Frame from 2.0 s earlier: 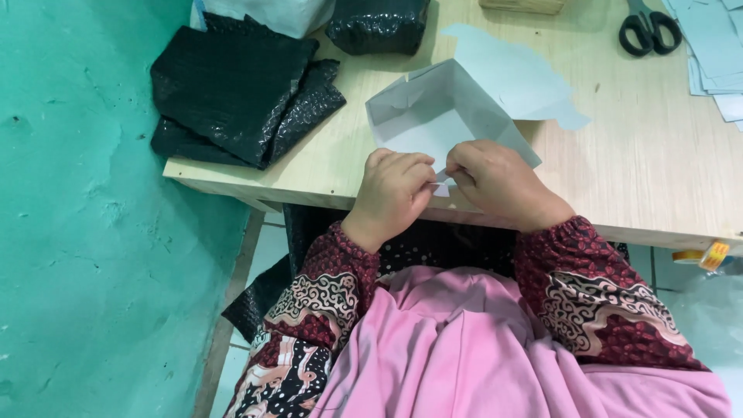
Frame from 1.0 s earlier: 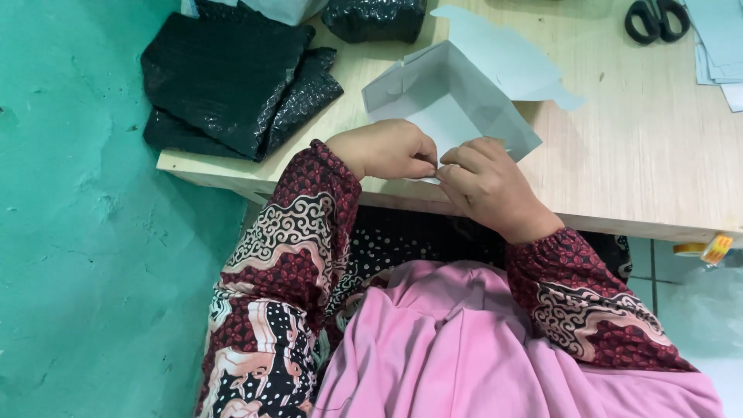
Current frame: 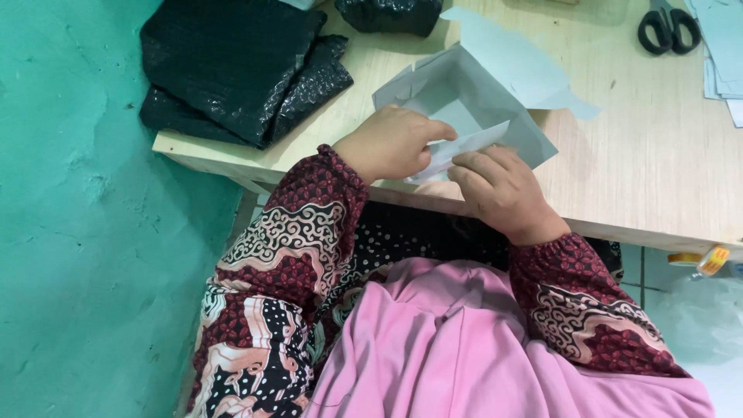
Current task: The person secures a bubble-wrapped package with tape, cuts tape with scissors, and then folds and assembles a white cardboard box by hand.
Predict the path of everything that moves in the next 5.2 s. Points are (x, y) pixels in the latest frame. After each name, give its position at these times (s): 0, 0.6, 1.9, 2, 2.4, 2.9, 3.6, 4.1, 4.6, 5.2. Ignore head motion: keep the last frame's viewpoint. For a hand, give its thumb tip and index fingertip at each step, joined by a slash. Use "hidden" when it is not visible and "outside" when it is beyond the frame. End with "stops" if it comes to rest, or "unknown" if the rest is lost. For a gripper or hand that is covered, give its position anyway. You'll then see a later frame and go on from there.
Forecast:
left hand: (427, 146)/(453, 136) (435, 165)/(458, 155) (478, 181)/(477, 153) (478, 170)/(486, 157) (468, 157)/(482, 151) (467, 157)/(485, 147) (470, 161)/(487, 153) (484, 164)/(484, 161) (459, 171)/(454, 169) (455, 165)/(453, 168)
right hand: (437, 188)/(457, 171) (447, 173)/(458, 174) (562, 159)/(549, 140) (548, 160)/(538, 145) (516, 163)/(512, 162) (500, 160)/(501, 160) (501, 162)/(507, 169) (497, 163)/(501, 168) (495, 159)/(496, 160) (489, 154)/(495, 160)

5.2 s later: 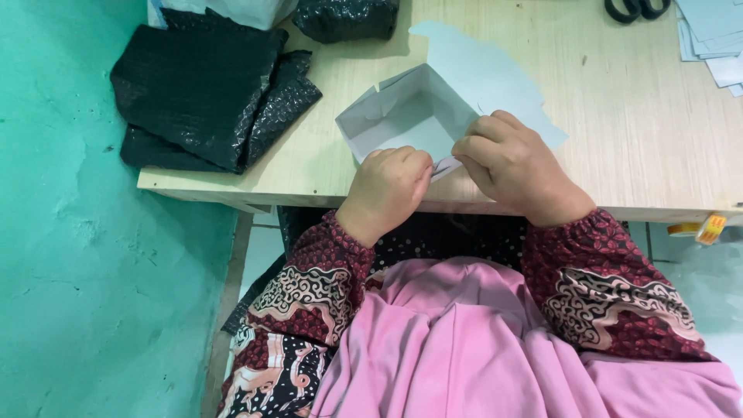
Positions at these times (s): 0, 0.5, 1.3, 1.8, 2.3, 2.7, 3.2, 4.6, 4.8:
white cardboard box: (416, 116) (412, 116) (422, 131) (441, 146) (442, 148) (414, 143) (349, 71) (337, 56) (337, 56)
left hand: (429, 165)/(428, 168) (425, 165)/(430, 167) (373, 153)/(359, 123) (402, 186)/(390, 128) (424, 230)/(398, 140) (398, 213)/(390, 180) (334, 134)/(326, 99) (380, 143)/(373, 105) (453, 160)/(455, 104)
right hand: (460, 150)/(467, 155) (446, 172)/(464, 172) (464, 166)/(466, 161) (445, 230)/(492, 146) (456, 219)/(487, 154) (434, 206)/(450, 169) (380, 132)/(381, 84) (396, 109)/(409, 45) (456, 81)/(456, 44)

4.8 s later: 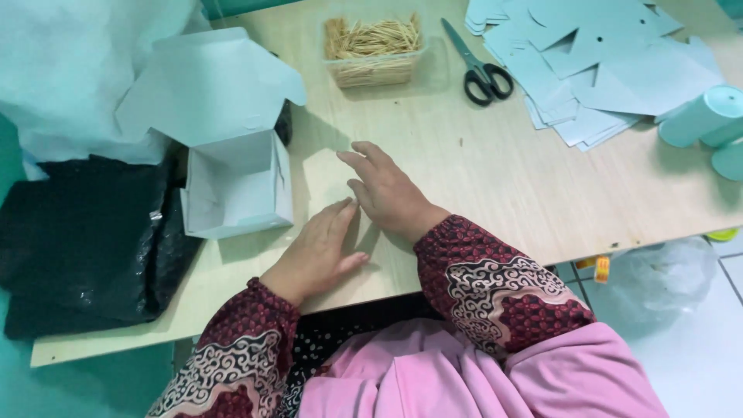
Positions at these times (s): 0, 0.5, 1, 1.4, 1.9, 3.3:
mint green cylindrical container: (731, 160) (731, 160) (731, 160) (731, 160) outside (493, 212)
left hand: (368, 256)/(357, 203) (519, 261)/(521, 220) (643, 229)/(661, 199) (701, 204)/(728, 151) (689, 203)/(727, 155) (455, 235)/(470, 199)
right hand: (352, 183)/(343, 153) (539, 227)/(548, 203) (671, 208)/(690, 196) (734, 171)/outside (724, 167)/outside (484, 229)/(516, 193)

